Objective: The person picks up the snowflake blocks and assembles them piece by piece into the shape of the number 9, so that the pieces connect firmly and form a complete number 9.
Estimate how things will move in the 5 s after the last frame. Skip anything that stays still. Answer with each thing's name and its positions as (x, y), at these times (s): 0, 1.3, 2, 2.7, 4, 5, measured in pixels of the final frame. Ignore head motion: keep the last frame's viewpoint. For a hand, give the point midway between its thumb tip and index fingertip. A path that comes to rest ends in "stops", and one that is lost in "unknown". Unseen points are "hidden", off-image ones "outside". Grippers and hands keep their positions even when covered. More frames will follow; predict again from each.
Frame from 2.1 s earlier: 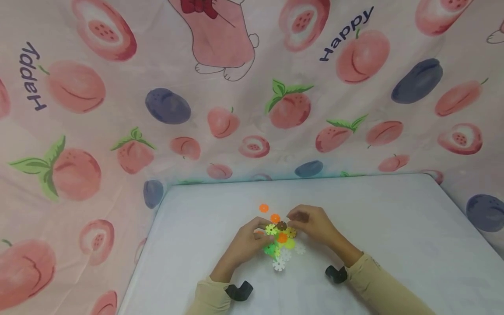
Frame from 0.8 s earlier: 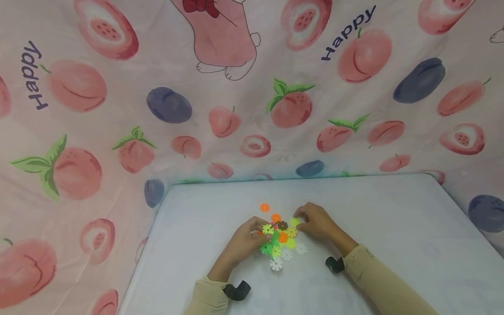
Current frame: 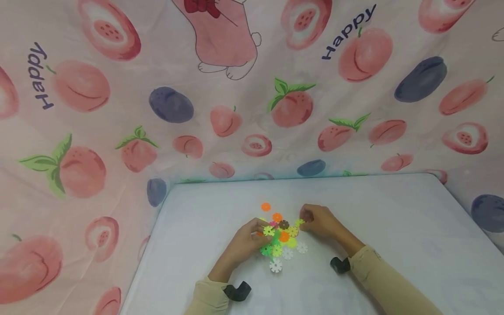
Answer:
yellow snowflake block: (299, 223) (290, 224) (288, 225) (285, 224) (280, 224) (275, 223)
right hand: (302, 222) (290, 220) (290, 222) (285, 220) (283, 220) (302, 239)

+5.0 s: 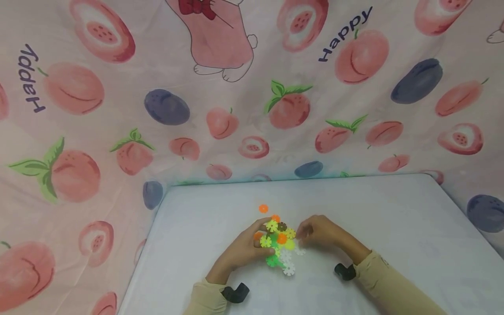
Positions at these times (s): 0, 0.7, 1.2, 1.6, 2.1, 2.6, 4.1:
white snowflake block: (300, 249) (301, 247) (296, 235) (287, 228) (285, 226) (284, 227) (279, 225)
right hand: (300, 241) (301, 247) (299, 235) (291, 230) (287, 230) (284, 228) (279, 226)

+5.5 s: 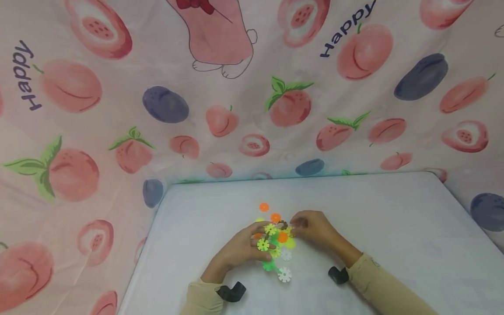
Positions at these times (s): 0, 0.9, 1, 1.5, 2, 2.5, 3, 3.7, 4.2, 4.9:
yellow snowflake block: (271, 230) (265, 224) (265, 225) (268, 224) (270, 226) (270, 224) (270, 223) (269, 224) (263, 223) (259, 222)
yellow snowflake block: (291, 232) (289, 230) (288, 230) (287, 222) (285, 220) (285, 219) (284, 216) (284, 217) (276, 213) (271, 210)
left hand: (273, 238) (268, 232) (268, 231) (270, 230) (271, 231) (273, 230) (272, 228) (271, 227) (267, 226) (266, 223)
right hand: (292, 229) (293, 230) (292, 229) (290, 220) (289, 220) (289, 219) (286, 216) (287, 215) (289, 217) (292, 231)

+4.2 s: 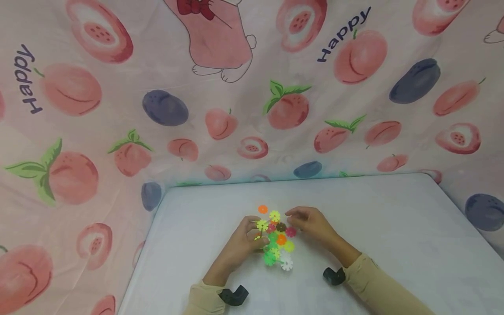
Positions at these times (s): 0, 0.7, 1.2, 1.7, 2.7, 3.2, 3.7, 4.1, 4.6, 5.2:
pink snowflake block: (291, 232) (291, 232) (291, 232) (285, 226) (281, 220) (281, 220) (281, 219) (281, 219) (282, 220) (278, 217)
right hand: (288, 218) (291, 233) (292, 231) (287, 225) (285, 222) (284, 224) (285, 223) (285, 224) (285, 224) (282, 219)

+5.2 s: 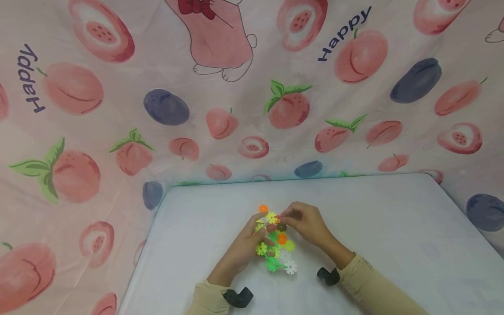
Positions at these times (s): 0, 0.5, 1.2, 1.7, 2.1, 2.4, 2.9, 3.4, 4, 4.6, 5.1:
yellow snowflake block: (272, 217) (266, 215) (259, 218) (258, 222) (259, 224) (259, 224) (261, 225) stops
pink snowflake block: (279, 216) (276, 213) (267, 214) (265, 216) (266, 217) (267, 218) (269, 219) hidden hidden hidden hidden
yellow snowflake block: (290, 246) (290, 246) (290, 243) (292, 240) (292, 235) (289, 231) (284, 223) (282, 218) (281, 220) (280, 220) (276, 218)
left hand: (268, 219) (266, 223) (261, 220) (261, 222) (263, 226) (263, 227) (265, 229) (268, 231) (272, 226) (273, 225) (268, 220)
right hand: (282, 219) (283, 218) (290, 243) (292, 241) (294, 235) (293, 229) (287, 220) (284, 216) (283, 218) (282, 218) (279, 217)

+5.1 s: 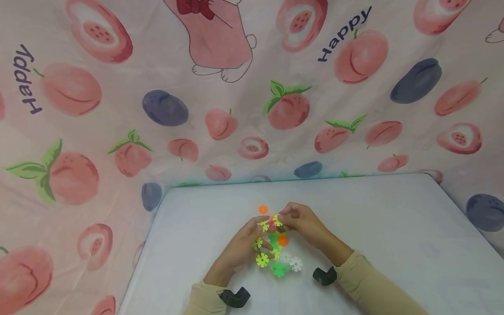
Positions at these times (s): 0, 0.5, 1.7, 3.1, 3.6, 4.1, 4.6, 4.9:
yellow snowflake block: (276, 220) (276, 218) (274, 217) (265, 217) (268, 219) stops
orange snowflake block: (283, 240) (283, 240) (283, 240) (282, 221) stops
right hand: (279, 218) (278, 217) (283, 228) (286, 221) stops

